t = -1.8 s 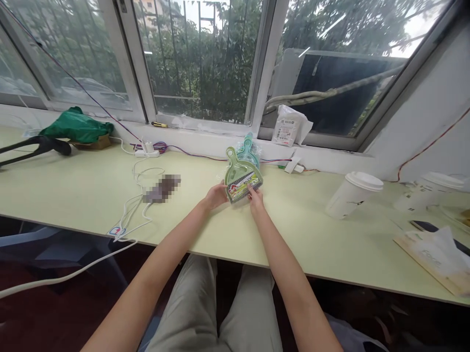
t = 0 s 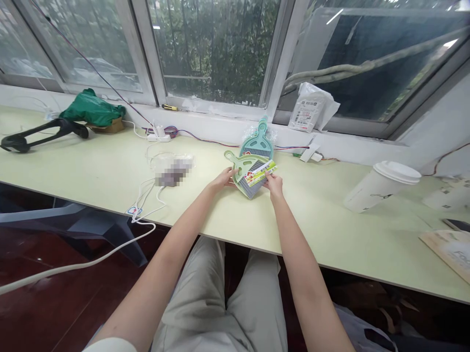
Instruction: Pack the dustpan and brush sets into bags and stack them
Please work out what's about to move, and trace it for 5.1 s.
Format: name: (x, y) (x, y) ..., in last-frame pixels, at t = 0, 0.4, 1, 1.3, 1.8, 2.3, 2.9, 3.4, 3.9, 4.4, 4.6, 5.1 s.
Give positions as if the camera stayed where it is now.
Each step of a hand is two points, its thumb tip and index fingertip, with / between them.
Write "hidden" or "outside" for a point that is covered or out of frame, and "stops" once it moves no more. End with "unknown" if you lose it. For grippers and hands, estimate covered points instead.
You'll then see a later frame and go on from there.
light green dustpan: (248, 174) (245, 175) (244, 181) (238, 182) (241, 186) (261, 190) (260, 192) (260, 182) (237, 168) (232, 168) (231, 168) (245, 167)
light green brush with gray bristles: (248, 175) (244, 175) (270, 176) (282, 191) (280, 191) (264, 192) (263, 194) (257, 182) (237, 169) (232, 169) (232, 169) (244, 170)
colorful paper label card: (261, 173) (339, 191) (339, 191) (339, 191) (339, 191) (339, 191) (339, 191) (339, 191) (341, 188) (267, 179) (263, 181) (256, 166)
left hand: (238, 168)/(240, 170) (233, 163)/(234, 169) (233, 167)/(233, 174) (226, 169)/(225, 173) (228, 176)/(226, 179) (242, 185)/(247, 180) (244, 186)/(247, 187) (252, 175)/(252, 169) (230, 166)/(228, 164) (225, 166)/(222, 164) (225, 165)/(222, 164) (239, 165)/(239, 168)
right hand: (265, 169)/(264, 174) (290, 174)/(275, 174) (274, 163)/(267, 167) (279, 182)/(282, 182) (275, 181)/(277, 180) (255, 185)/(257, 183) (253, 187)/(255, 185) (257, 171)/(259, 172) (314, 183)/(326, 181) (268, 181)/(265, 179) (261, 182)/(261, 175) (249, 174)/(249, 164)

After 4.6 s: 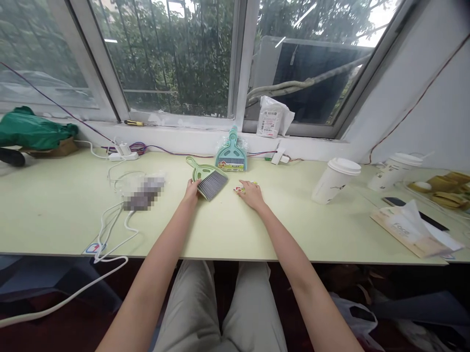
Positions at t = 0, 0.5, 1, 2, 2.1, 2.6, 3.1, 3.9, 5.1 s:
light green dustpan: (209, 181) (222, 178) (221, 176) (234, 176) (234, 176) (229, 184) (227, 187) (224, 174) (230, 170)
light green brush with gray bristles: (209, 182) (222, 181) (221, 176) (234, 175) (234, 175) (229, 184) (227, 187) (224, 174) (230, 171)
colorful paper label card: (240, 191) (231, 179) (227, 180) (240, 180) (240, 180) (237, 184) (233, 186) (230, 179) (236, 173)
clear plastic bag: (145, 187) (145, 187) (145, 187) (194, 181) (193, 182) (185, 179) (186, 177) (204, 166) (211, 165)
left hand: (202, 179)/(198, 178) (215, 177)/(216, 180) (218, 185)/(213, 179) (203, 193)/(208, 187) (199, 190)/(204, 187) (203, 190)/(207, 185) (194, 187)/(200, 181) (202, 168)/(199, 166) (221, 182)/(219, 172)
right hand: (240, 191)/(239, 184) (226, 186)/(226, 175) (231, 182)/(240, 174) (240, 184)/(244, 178) (240, 184)/(243, 179) (238, 188)/(239, 183) (234, 191)/(237, 186) (228, 185)/(232, 181) (236, 179)/(244, 174)

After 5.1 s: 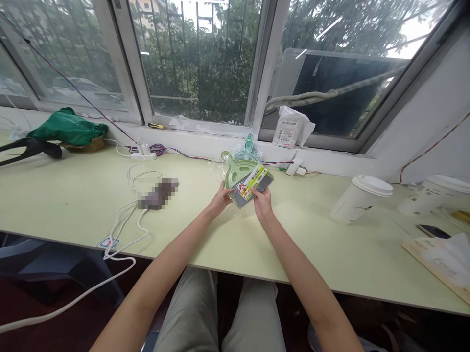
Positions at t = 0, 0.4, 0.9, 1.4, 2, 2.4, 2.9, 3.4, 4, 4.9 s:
light green dustpan: (245, 178) (243, 178) (242, 180) (246, 175) (248, 176) (248, 176) (243, 177) (246, 175) (231, 179) (236, 190)
light green brush with gray bristles: (245, 179) (243, 178) (242, 179) (246, 175) (248, 176) (248, 176) (243, 176) (246, 174) (231, 178) (236, 190)
colorful paper label card: (252, 182) (248, 183) (247, 186) (251, 182) (253, 183) (253, 184) (249, 185) (251, 183) (234, 185) (236, 195)
clear plastic bag: (226, 171) (222, 171) (229, 171) (231, 169) (238, 170) (239, 171) (235, 175) (243, 182) (231, 186) (236, 192)
left hand: (235, 189)/(232, 178) (237, 185)/(235, 178) (236, 188)/(229, 179) (238, 185)/(230, 177) (239, 188)/(235, 182) (237, 187)/(236, 187) (237, 185)/(235, 179) (240, 187)/(238, 182) (225, 184)/(227, 181) (228, 197)/(233, 192)
right hand: (250, 187)/(258, 182) (247, 189)/(251, 185) (244, 191)/(248, 186) (247, 188)/(252, 184) (247, 188)/(252, 186) (248, 188)/(253, 185) (246, 188)/(256, 180) (247, 188)/(255, 180) (261, 195)/(249, 182) (254, 193)/(253, 195)

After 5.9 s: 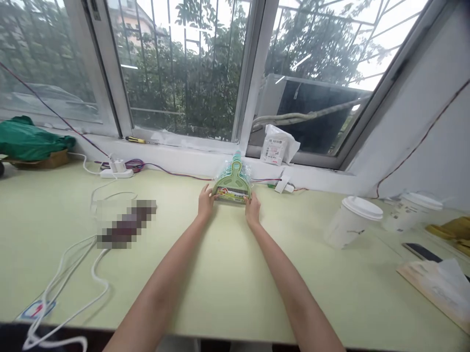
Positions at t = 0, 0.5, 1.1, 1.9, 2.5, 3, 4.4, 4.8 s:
light green dustpan: (233, 186) (232, 183) (236, 183) (236, 183) (236, 187) (232, 193) (222, 192) (201, 205)
light green brush with gray bristles: (233, 188) (232, 184) (236, 184) (236, 184) (236, 189) (232, 194) (222, 193) (201, 205)
colorful paper label card: (231, 196) (231, 192) (235, 192) (235, 192) (235, 196) (231, 202) (222, 202) (202, 216)
clear plastic bag: (233, 188) (232, 184) (236, 185) (236, 185) (235, 189) (232, 194) (222, 195) (201, 209)
stack of bagged teal dustpan sets: (236, 167) (236, 167) (236, 167) (236, 167) (236, 167) (236, 167) (236, 167) (232, 177)
left hand: (218, 195)/(217, 192) (219, 193)/(216, 188) (210, 208)/(209, 196) (212, 217)/(208, 199) (208, 219)/(206, 200) (209, 216)/(209, 201) (213, 194)/(210, 189) (193, 205)/(194, 206)
right hand: (246, 198)/(247, 192) (245, 193)/(251, 184) (259, 212)/(260, 203) (256, 208)/(252, 204) (244, 200)/(251, 197) (248, 204)/(252, 198) (236, 200)/(236, 199) (233, 187)/(234, 182)

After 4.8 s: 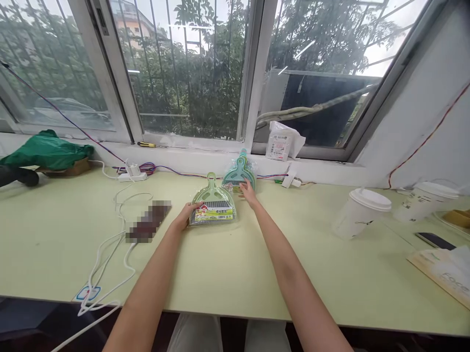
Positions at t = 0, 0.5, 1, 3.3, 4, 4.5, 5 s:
light green dustpan: (213, 202) (214, 201) (215, 200) (232, 206) (236, 211) (251, 208) (245, 203)
light green brush with gray bristles: (213, 202) (214, 201) (215, 200) (232, 206) (236, 211) (250, 207) (245, 203)
colorful paper label card: (214, 212) (216, 211) (216, 210) (239, 217) (242, 220) (254, 212) (256, 210)
clear plastic bag: (213, 206) (215, 205) (216, 204) (234, 208) (230, 208) (150, 178) (155, 210)
left hand: (206, 202)/(206, 204) (206, 201)/(207, 203) (205, 200)/(208, 201) (227, 210)/(224, 204) (212, 203)/(217, 204) (143, 186)/(130, 185) (240, 204)/(240, 205)
right hand: (241, 184)/(242, 179) (242, 191)/(234, 180) (243, 190)/(237, 179) (247, 215)/(250, 216) (245, 217)/(249, 212) (257, 213)/(261, 211) (258, 211)/(259, 210)

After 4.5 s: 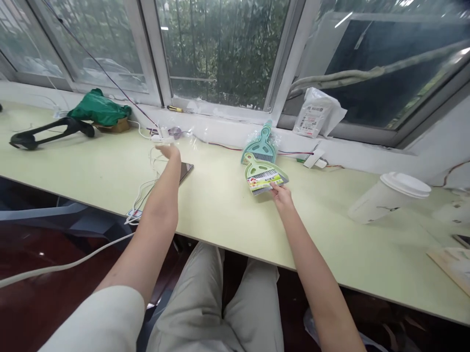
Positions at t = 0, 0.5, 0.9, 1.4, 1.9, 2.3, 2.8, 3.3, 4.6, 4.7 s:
light green dustpan: (264, 176) (259, 171) (255, 175) (267, 174) (253, 176) (239, 188) (271, 201) (268, 197) (239, 172) (237, 171)
light green brush with gray bristles: (263, 175) (259, 171) (254, 176) (266, 178) (286, 188) (283, 204) (271, 203) (270, 199) (240, 173) (238, 172)
colorful paper label card: (265, 181) (268, 180) (317, 197) (317, 197) (317, 197) (317, 197) (317, 197) (317, 197) (262, 194) (264, 192)
clear plastic bag: (175, 138) (178, 167) stops
left hand: (169, 143)/(158, 141) (253, 171)/(254, 174) (245, 170)/(248, 172) (259, 182)/(258, 174) (237, 166)/(240, 176) (230, 177)/(222, 183) (260, 199)/(255, 203) (250, 191)/(254, 192) unknown
right hand: (268, 183)/(273, 182) (269, 181)/(270, 181) (286, 176)/(277, 180) (268, 177)/(272, 174) (285, 169)/(278, 177) (278, 195)/(284, 195) (266, 193)/(268, 192) (260, 193)/(261, 192) (272, 192)/(267, 187) (271, 191)/(265, 187)

